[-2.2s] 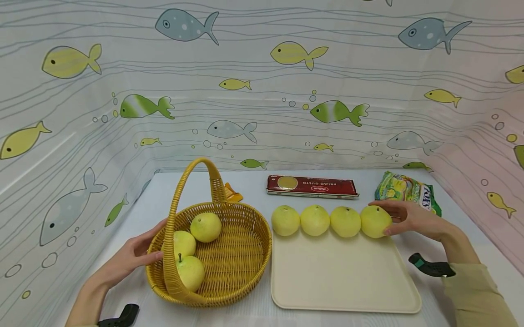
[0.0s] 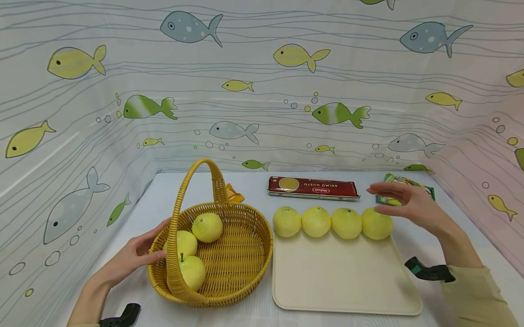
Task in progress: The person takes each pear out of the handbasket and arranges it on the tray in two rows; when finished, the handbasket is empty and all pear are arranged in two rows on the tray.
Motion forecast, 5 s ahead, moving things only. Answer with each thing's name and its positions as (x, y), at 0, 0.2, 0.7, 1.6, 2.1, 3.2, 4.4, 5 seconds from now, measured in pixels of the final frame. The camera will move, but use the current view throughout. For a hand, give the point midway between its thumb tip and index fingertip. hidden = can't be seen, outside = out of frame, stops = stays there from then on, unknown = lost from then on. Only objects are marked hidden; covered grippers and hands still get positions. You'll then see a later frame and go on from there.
right hand: (369, 199) (365, 199) (354, 204) (326, 219) (289, 227) (210, 216) (197, 231) (197, 231)

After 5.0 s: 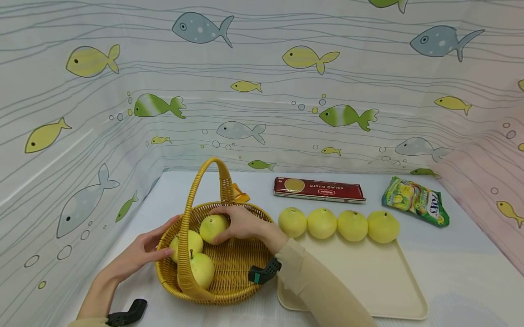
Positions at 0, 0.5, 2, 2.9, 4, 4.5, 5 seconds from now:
yellow-green pear: (215, 229) (214, 227) (228, 220) (244, 230) (283, 228) (295, 236) (299, 244)
right hand: (204, 230) (205, 226) (220, 219) (236, 230) (277, 229) (291, 236) (294, 244)

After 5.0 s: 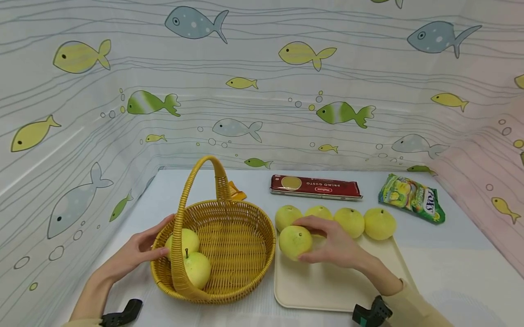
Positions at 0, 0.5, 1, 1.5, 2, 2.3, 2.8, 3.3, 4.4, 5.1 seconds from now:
yellow-green pear: (296, 243) (294, 255) (295, 255) (294, 251) stops
right hand: (290, 243) (288, 256) (289, 254) (290, 250) (292, 247) (291, 247) (292, 246) (291, 247) (295, 243) (298, 235)

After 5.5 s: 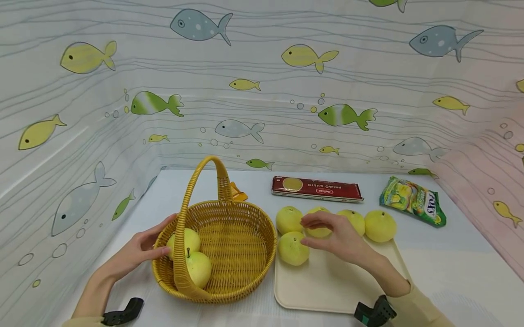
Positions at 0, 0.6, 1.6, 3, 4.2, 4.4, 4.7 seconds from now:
right hand: (297, 233) (270, 229) (214, 237) (191, 261) (191, 273) stops

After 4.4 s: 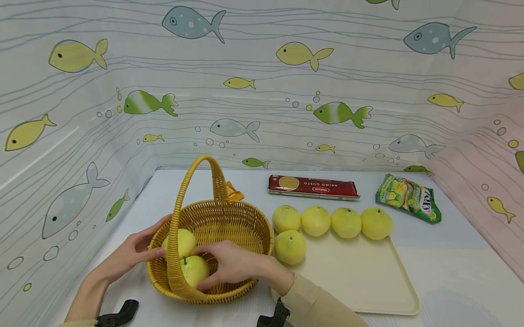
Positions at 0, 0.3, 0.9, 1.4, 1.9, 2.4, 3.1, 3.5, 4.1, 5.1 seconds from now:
yellow-green pear with dark stem: (193, 272) (194, 272) (196, 273) (197, 273) (198, 273) (198, 272) (198, 266) (205, 251) (216, 239) (228, 229)
right hand: (187, 274) (188, 275) (188, 277) (189, 277) (189, 277) (189, 277) (187, 269) (197, 251) (209, 236) (222, 228)

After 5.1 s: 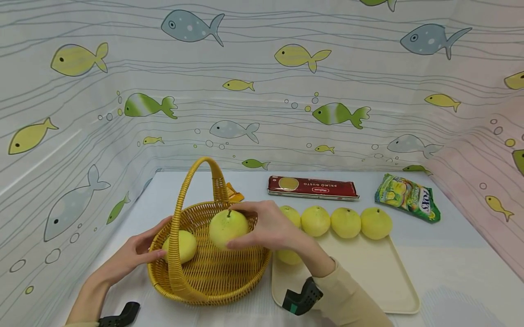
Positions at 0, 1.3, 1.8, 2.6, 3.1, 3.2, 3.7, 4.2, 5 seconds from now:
yellow-green pear with dark stem: (228, 230) (268, 204) (282, 198) (314, 217) (328, 222) (329, 222) (327, 231) (326, 240) (325, 252)
right hand: (222, 229) (265, 200) (280, 194) (312, 212) (326, 218) (327, 219) (325, 228) (322, 238) (320, 250)

